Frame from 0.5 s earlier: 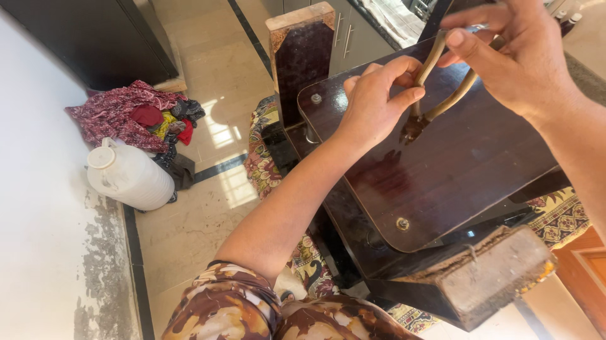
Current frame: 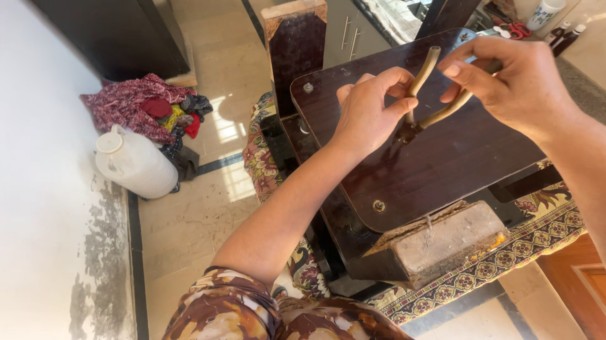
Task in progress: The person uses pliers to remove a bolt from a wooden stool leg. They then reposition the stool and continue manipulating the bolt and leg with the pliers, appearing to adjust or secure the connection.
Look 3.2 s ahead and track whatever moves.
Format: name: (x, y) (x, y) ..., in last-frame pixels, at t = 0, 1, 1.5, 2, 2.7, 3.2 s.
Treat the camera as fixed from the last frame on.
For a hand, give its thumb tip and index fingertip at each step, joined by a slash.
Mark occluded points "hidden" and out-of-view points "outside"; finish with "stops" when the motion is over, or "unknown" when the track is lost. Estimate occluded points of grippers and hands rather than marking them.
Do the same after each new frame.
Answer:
pliers with olive-brown handles: (428, 102) (414, 171) (415, 172) (414, 176) (413, 172) (440, 136)
left hand: (416, 103)/(414, 91) (401, 170)/(407, 152) (403, 169)/(411, 152) (406, 169)/(415, 153) (434, 218)/(418, 160) (443, 151)/(448, 97)
right hand: (447, 70)/(446, 68) (443, 151)/(438, 137) (445, 152)/(439, 135) (436, 168)/(426, 110) (423, 119)/(416, 129) (462, 94)/(461, 80)

